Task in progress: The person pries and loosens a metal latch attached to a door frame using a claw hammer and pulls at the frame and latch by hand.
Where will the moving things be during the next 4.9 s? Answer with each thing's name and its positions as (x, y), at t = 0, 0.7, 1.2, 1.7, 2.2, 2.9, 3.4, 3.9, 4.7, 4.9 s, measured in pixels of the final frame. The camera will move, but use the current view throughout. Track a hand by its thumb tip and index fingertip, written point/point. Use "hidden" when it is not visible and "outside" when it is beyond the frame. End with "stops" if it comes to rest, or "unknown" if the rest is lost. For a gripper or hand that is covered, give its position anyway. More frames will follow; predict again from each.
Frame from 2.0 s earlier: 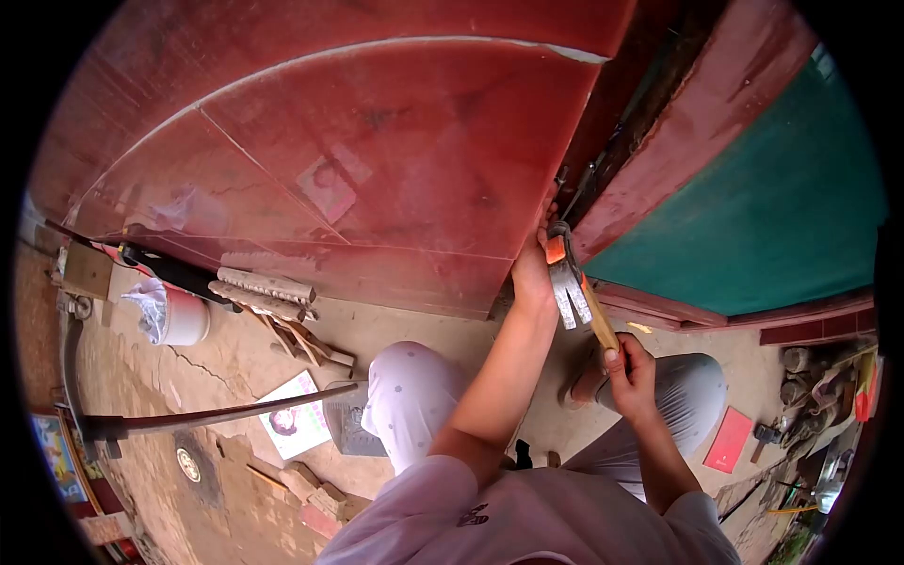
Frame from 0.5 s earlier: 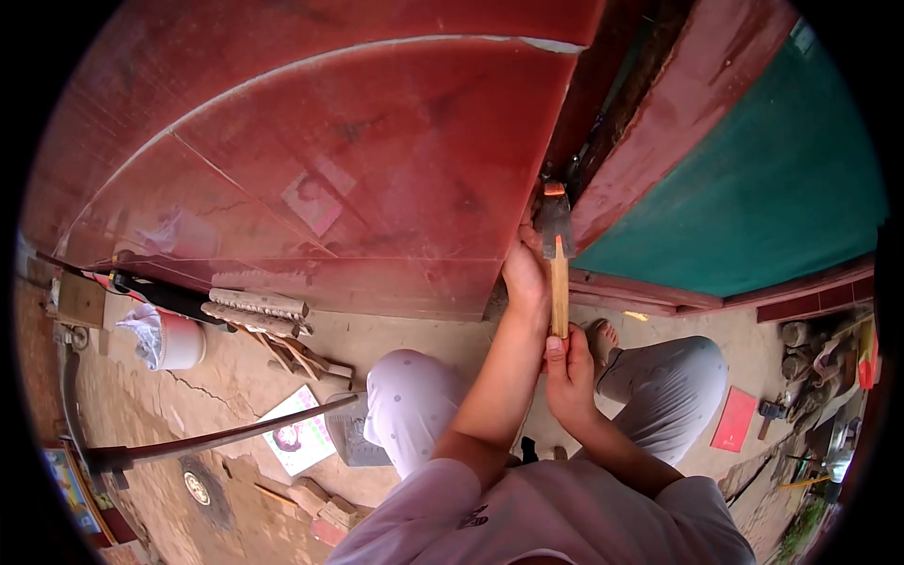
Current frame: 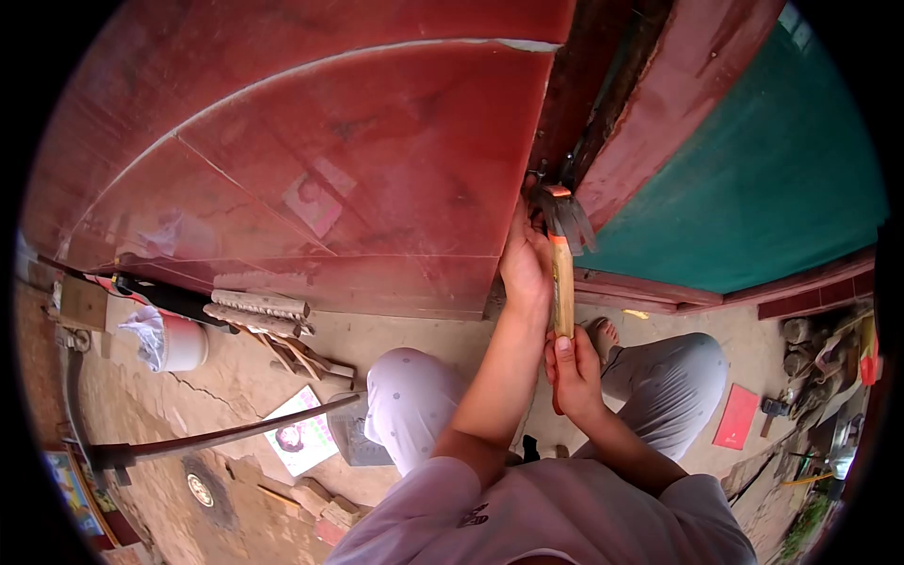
claw hammer with wooden handle: (564, 277) (564, 312) (566, 314) (566, 314) (569, 309) (580, 302) (576, 298) (563, 289) (572, 282) (571, 292)
left hand: (514, 201)/(521, 173) (522, 198)/(517, 180) (522, 201)/(516, 181) (522, 199)/(516, 181) (521, 200)/(517, 180) (523, 196)/(517, 181) (514, 199)/(519, 176) (518, 214)/(514, 191) (515, 201)/(520, 183) (520, 195)/(521, 195)
right hand: (557, 338)/(548, 337) (564, 368)/(561, 360) (568, 365)/(562, 362) (568, 364)/(564, 361) (571, 363)/(570, 355) (581, 357)/(578, 352) (585, 348)/(589, 336) (596, 336)/(605, 315) (573, 345)/(562, 346) (574, 353)/(564, 354)

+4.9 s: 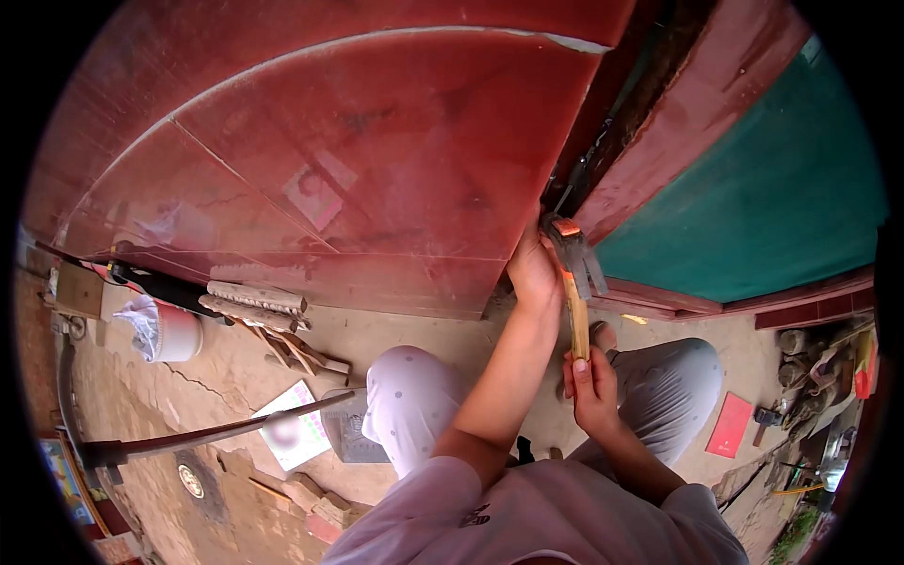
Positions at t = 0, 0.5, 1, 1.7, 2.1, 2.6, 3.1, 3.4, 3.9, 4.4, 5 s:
claw hammer with wooden handle: (576, 297) (579, 292) (584, 295) (586, 294) (582, 290) (584, 273) (587, 263) (585, 263) (588, 264) (592, 271) (588, 262)
left hand: (530, 197)/(531, 197) (532, 195)/(529, 182) (533, 195)/(529, 179) (529, 195)/(527, 181) (529, 205)/(527, 181) (514, 216)/(519, 196) (511, 215)/(518, 187) (512, 217)/(518, 188) (509, 213)/(520, 184) (513, 217)/(516, 188) (529, 215)/(519, 195)
right hand: (577, 358)/(567, 358) (582, 354)/(578, 351) (599, 347)/(603, 336) (601, 344)/(603, 333) (596, 344)/(600, 333) (631, 311)/(638, 288) (641, 291)/(648, 267) (641, 290)/(650, 264) (641, 291)/(651, 267) (645, 299)/(654, 276) (649, 288)/(660, 261)

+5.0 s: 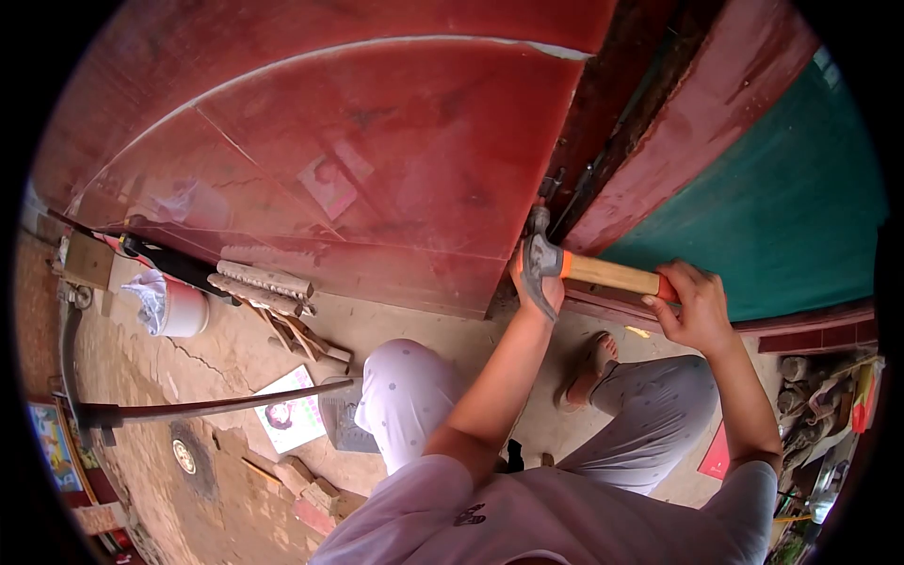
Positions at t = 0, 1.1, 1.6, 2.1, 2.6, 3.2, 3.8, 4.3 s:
claw hammer with wooden handle: (590, 270) (600, 293) (592, 271) (592, 266) (587, 274) (590, 267) (593, 273) (581, 362)
left hand: (536, 219)/(529, 199) (544, 243)/(528, 208) (551, 249)/(542, 215) (556, 248)/(553, 224) (553, 243)/(549, 229) (549, 243)/(549, 226) (549, 244)/(538, 212) (539, 297)/(547, 269)
right hand: (649, 300)/(662, 274) (650, 333)/(662, 315) (642, 312)/(656, 292) (643, 301)/(655, 282) (642, 302)/(654, 276) (642, 296)/(654, 272) (636, 310)/(649, 288) (556, 394)/(564, 386)

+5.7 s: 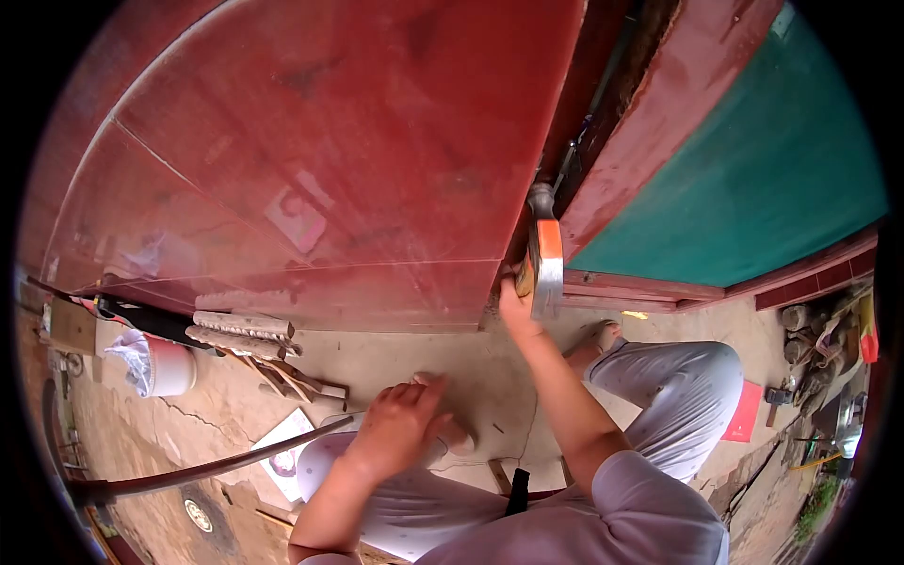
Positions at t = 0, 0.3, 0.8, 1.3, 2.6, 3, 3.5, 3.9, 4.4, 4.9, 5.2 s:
claw hammer with wooden handle: (537, 264) (522, 260) (590, 318) (556, 301) (648, 320) (629, 320) (605, 297) (624, 257) (626, 222) (627, 264) (638, 253)
left hand: (443, 417)/(442, 377) (444, 413)/(446, 378) (487, 400)/(490, 370) (570, 373)/(538, 332) (576, 235)/(524, 191) (563, 238)/(524, 199) (564, 248)/(539, 211) (578, 255)/(563, 216) (579, 247)/(554, 209) (583, 242)/(547, 202) (581, 243)/(547, 202)
right hand: (507, 273)/(507, 277) (497, 273)/(500, 270) (597, 358)/(601, 353) (541, 345)/(537, 329) (617, 342)/(617, 341) (599, 350)/(600, 346) (629, 329)/(633, 310) (660, 276)/(676, 249) (666, 236)/(678, 210) (670, 269)/(680, 241) (679, 259)/(692, 226)

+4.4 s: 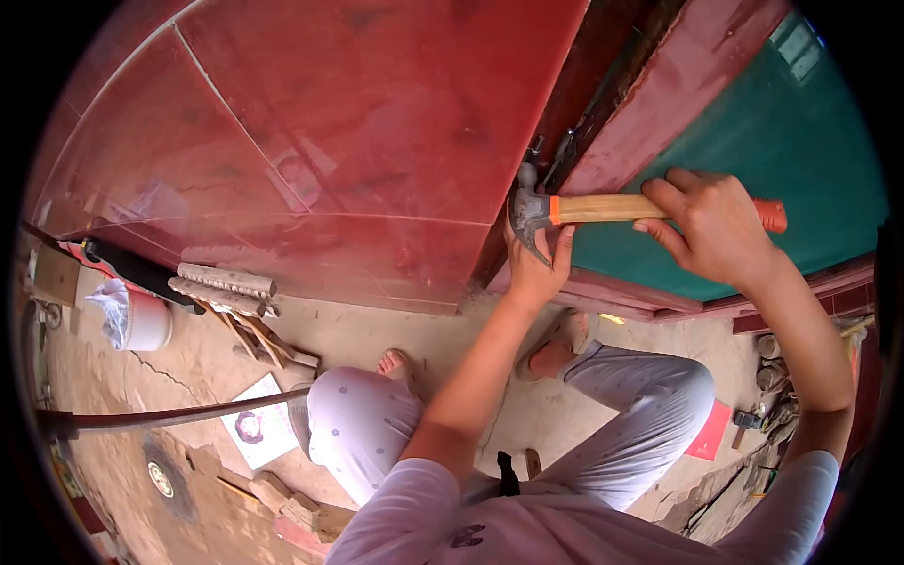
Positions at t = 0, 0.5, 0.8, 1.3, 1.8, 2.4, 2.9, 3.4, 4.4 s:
claw hammer with wooden handle: (614, 208) (611, 244) (622, 232) (627, 261) (629, 267) (622, 192) (620, 251) (620, 240) (643, 264)
right hand: (650, 225)/(665, 203) (651, 254)/(663, 229) (661, 242)/(676, 213) (659, 291)/(689, 260) (664, 292)/(717, 259) (645, 225)/(690, 202) (649, 268)/(691, 240) (651, 244)/(690, 221) (671, 282)/(711, 252)

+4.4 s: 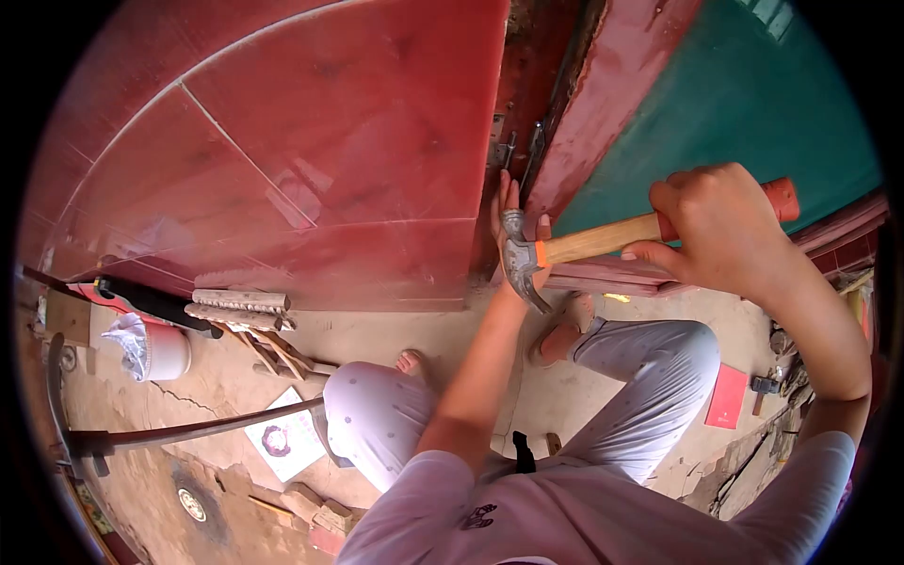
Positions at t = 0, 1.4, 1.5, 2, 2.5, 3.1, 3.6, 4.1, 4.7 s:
claw hammer with wooden handle: (614, 236) (592, 295) (585, 291) (568, 279) (589, 196) (586, 180) (595, 181) (592, 177) (574, 241)
left hand: (546, 216)/(514, 181) (533, 229)/(511, 188) (538, 210)/(509, 170) (552, 220)/(515, 174) (561, 215)/(528, 184) (569, 210)/(524, 177) (571, 214)/(526, 183) (570, 209)/(523, 181) (567, 206)/(522, 179)
right hand: (642, 249)/(679, 216) (596, 361)/(604, 354) (598, 357)/(608, 346) (600, 327)/(610, 302) (638, 213)/(663, 188) (624, 196)/(656, 170) (636, 192)/(663, 171) (632, 190)/(660, 169) (627, 263)/(657, 251)

